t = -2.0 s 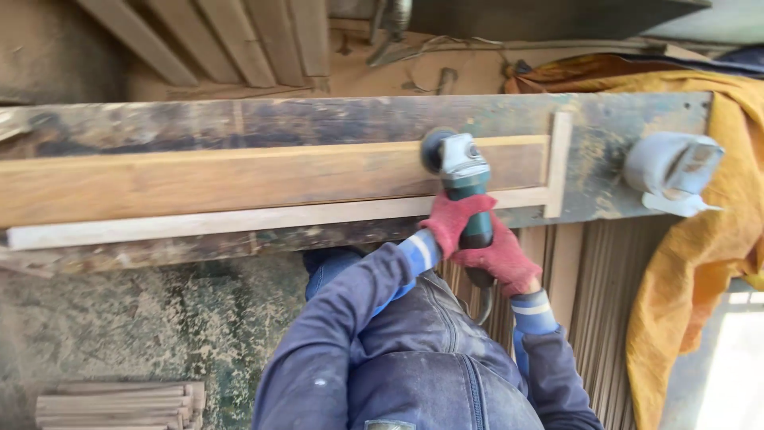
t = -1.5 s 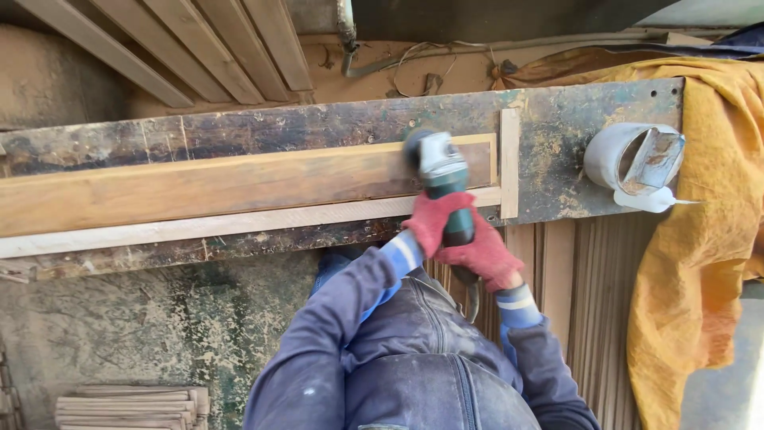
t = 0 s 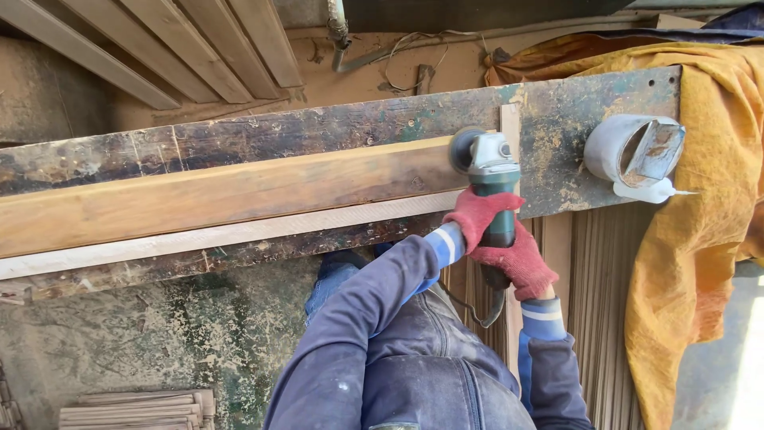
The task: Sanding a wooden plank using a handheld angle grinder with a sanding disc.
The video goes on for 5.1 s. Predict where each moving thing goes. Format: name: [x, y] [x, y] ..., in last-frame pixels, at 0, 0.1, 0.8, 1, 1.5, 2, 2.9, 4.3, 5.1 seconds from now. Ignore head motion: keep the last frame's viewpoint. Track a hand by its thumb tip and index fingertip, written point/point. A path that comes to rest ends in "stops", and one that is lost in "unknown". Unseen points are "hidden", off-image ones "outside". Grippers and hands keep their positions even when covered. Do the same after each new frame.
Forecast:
green and silver angle grinder: [493, 185] [493, 185] [496, 187] [500, 186] [398, 211] [500, 220] [447, 204] [464, 195] [404, 215]
left hand: [517, 203]/[499, 190] [514, 202]/[497, 189] [518, 206]/[503, 192] [520, 204]/[504, 191] [440, 219]/[420, 215] [521, 238]/[505, 221] [482, 224]/[465, 211] [496, 214]/[478, 201] [444, 218]/[423, 216]
right hand: [465, 251]/[487, 227] [463, 249]/[485, 226] [467, 255]/[486, 228] [470, 249]/[491, 227] [402, 289]/[416, 236] [469, 282]/[490, 259] [433, 279]/[452, 238] [451, 266]/[468, 229] [413, 288]/[423, 229]

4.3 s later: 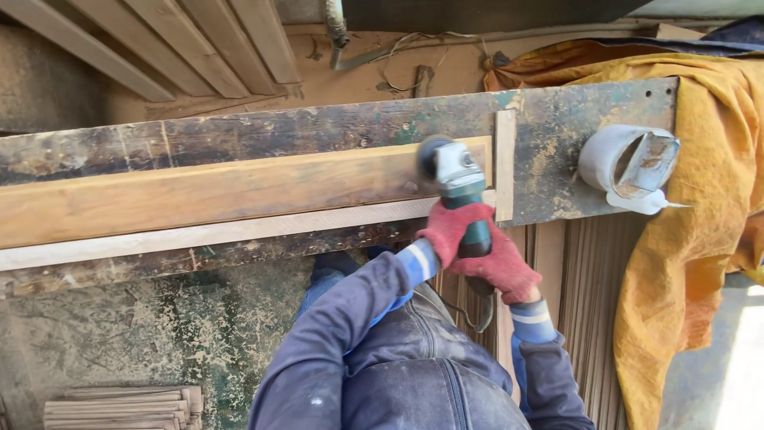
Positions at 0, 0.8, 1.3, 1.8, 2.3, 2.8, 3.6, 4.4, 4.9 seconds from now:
green and silver angle grinder: [462, 192] [401, 211] [504, 209] [364, 216] [199, 241] [254, 232] [398, 227] [244, 242] [258, 241]
left hand: [493, 212]/[476, 199] [441, 215]/[420, 212] [523, 226]/[506, 210] [391, 229]/[381, 216] [229, 237]/[233, 232] [284, 244]/[284, 230] [421, 245]/[408, 226] [275, 243]/[273, 234] [283, 247]/[283, 238]
right hand: [447, 264]/[464, 227] [408, 284]/[420, 226] [477, 277]/[498, 250] [351, 292]/[374, 256] [205, 315]/[226, 259] [245, 309]/[273, 261] [373, 298]/[398, 270] [249, 316]/[266, 269] [261, 314]/[280, 268]

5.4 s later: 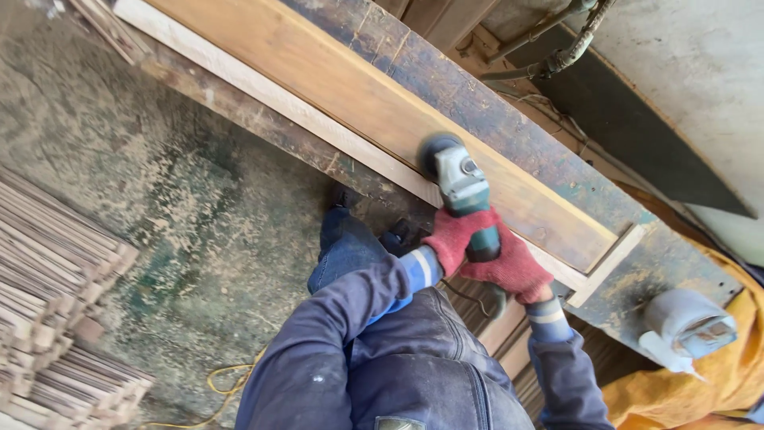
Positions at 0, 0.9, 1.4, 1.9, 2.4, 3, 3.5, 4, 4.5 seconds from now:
green and silver angle grinder: [467, 199] [388, 154] [455, 205] [498, 232] [452, 197] [487, 207] [474, 177] [513, 190] [516, 186]
left hand: [500, 216]/[484, 206] [423, 166]/[413, 156] [484, 231]/[472, 215] [519, 260]/[505, 240] [478, 233]/[463, 215] [494, 235]/[485, 221] [505, 210]/[483, 193] [527, 223]/[513, 207] [532, 218]/[516, 203]
right hand: [448, 270]/[471, 231] [375, 230]/[401, 187] [421, 271]/[450, 233] [448, 281]/[477, 260] [406, 250]/[440, 229] [427, 242]/[459, 234] [426, 219]/[461, 204] [452, 227]/[482, 220] [463, 228]/[492, 213]

